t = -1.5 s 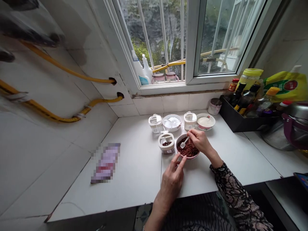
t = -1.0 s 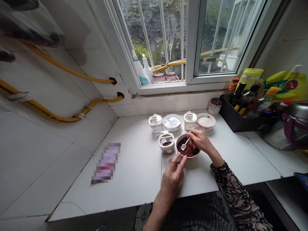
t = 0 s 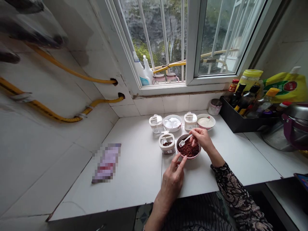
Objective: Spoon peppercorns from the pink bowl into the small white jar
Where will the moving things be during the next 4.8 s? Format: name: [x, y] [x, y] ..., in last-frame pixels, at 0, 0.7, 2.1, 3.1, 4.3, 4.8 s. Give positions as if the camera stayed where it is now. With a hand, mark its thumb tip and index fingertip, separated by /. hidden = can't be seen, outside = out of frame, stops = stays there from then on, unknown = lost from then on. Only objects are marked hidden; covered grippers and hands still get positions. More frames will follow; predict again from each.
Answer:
right hand: [188, 129]/[189, 134] [188, 129]/[187, 134] [187, 134]/[187, 140] [188, 133]/[188, 139] [186, 136]/[186, 140] [187, 132]/[189, 136]

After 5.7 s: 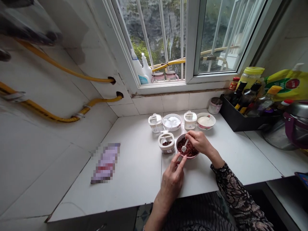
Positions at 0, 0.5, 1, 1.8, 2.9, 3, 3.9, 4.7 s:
small white plastic spoon: [185, 145] [185, 146] [185, 144] [184, 137] [184, 144] [185, 143] [185, 139] [186, 139]
right hand: [187, 134]/[188, 140] [186, 135]/[187, 141] [188, 133]/[188, 140] [188, 125]/[189, 132] [186, 135]/[187, 142] [187, 134]/[188, 141] [189, 127]/[189, 134] [189, 129]/[189, 136]

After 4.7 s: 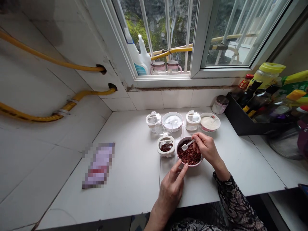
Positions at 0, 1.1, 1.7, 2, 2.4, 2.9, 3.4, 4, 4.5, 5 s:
small white plastic spoon: [188, 145] [186, 151] [187, 152] [188, 149] [184, 142] [181, 141] [185, 149] [187, 147] [187, 145] [181, 140]
right hand: [192, 135]/[192, 141] [189, 140]/[189, 147] [189, 140]/[189, 147] [191, 136]/[191, 143] [191, 132]/[189, 136] [189, 138]/[184, 140] [190, 141]/[186, 146] [192, 138]/[190, 143] [193, 138]/[191, 143] [189, 135]/[186, 138]

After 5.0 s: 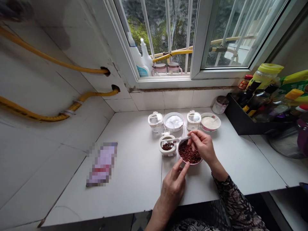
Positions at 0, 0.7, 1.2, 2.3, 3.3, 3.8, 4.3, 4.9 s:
small white plastic spoon: [182, 139] [189, 142] [189, 143] [188, 145] [179, 141] [187, 147] [188, 147] [176, 141]
right hand: [190, 134]/[188, 137] [193, 136]/[191, 141] [194, 136]/[192, 140] [193, 136]/[191, 140] [189, 139]/[184, 140] [190, 139]/[189, 145] [192, 137]/[192, 141] [184, 139]/[181, 140]

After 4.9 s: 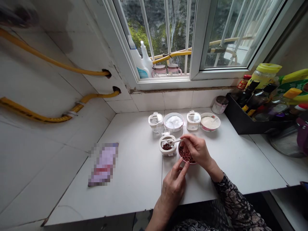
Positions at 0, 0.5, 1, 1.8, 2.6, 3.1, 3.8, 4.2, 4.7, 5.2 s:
small white plastic spoon: [176, 141] [189, 145] [189, 144] [183, 138] [187, 147] [187, 146] [189, 148] [187, 151] [190, 147] [190, 146]
right hand: [184, 138]/[180, 140] [192, 137]/[191, 142] [193, 135]/[193, 140] [191, 133]/[188, 136] [190, 139]/[189, 145] [191, 137]/[191, 143] [192, 138]/[192, 143] [190, 141]/[191, 147] [192, 138]/[193, 143] [193, 137]/[193, 144]

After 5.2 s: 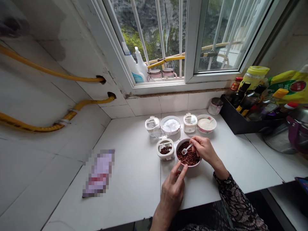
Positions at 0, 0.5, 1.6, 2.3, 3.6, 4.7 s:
small white plastic spoon: [187, 149] [187, 148] [172, 147] [185, 152] [172, 146] [185, 148]
right hand: [190, 140]/[190, 147] [190, 139]/[190, 146] [180, 147]/[175, 149] [188, 140]/[188, 147] [180, 144]/[176, 146] [190, 139]/[189, 144]

